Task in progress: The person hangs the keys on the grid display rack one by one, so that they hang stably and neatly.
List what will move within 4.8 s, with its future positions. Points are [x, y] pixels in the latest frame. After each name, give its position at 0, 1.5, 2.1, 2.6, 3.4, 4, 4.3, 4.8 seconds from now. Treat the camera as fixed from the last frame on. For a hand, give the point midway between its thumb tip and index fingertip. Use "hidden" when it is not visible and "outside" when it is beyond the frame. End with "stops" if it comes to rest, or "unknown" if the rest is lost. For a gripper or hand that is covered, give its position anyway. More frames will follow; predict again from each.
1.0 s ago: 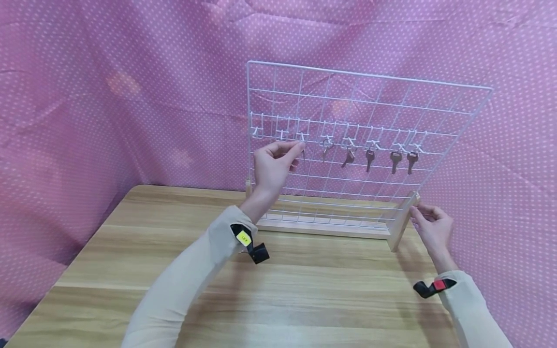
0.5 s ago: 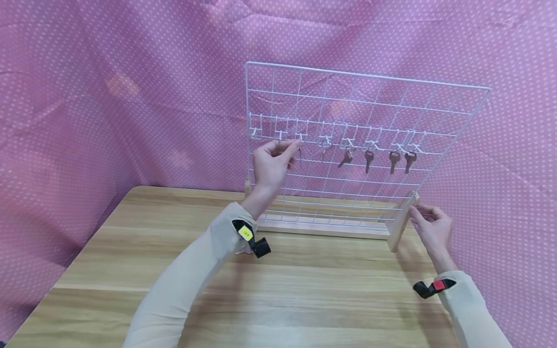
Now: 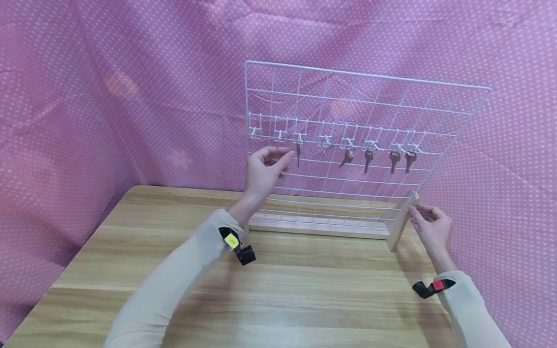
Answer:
small metal key on a ring: hidden [251, 251] [253, 247] [255, 244] [265, 193] [280, 162] [279, 156] [277, 152]
left hand: [288, 153] [248, 247] [249, 249] [251, 236] [261, 182] [275, 149] [273, 141] [272, 140]

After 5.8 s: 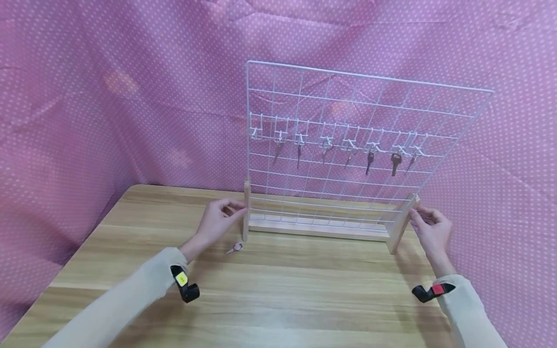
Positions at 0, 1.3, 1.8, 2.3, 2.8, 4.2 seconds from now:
small metal key on a ring: [235, 248] [238, 248] [239, 246] [237, 248] [235, 217] [247, 150]
left hand: [242, 209] [236, 248] [236, 247] [234, 237] [229, 209] [242, 138]

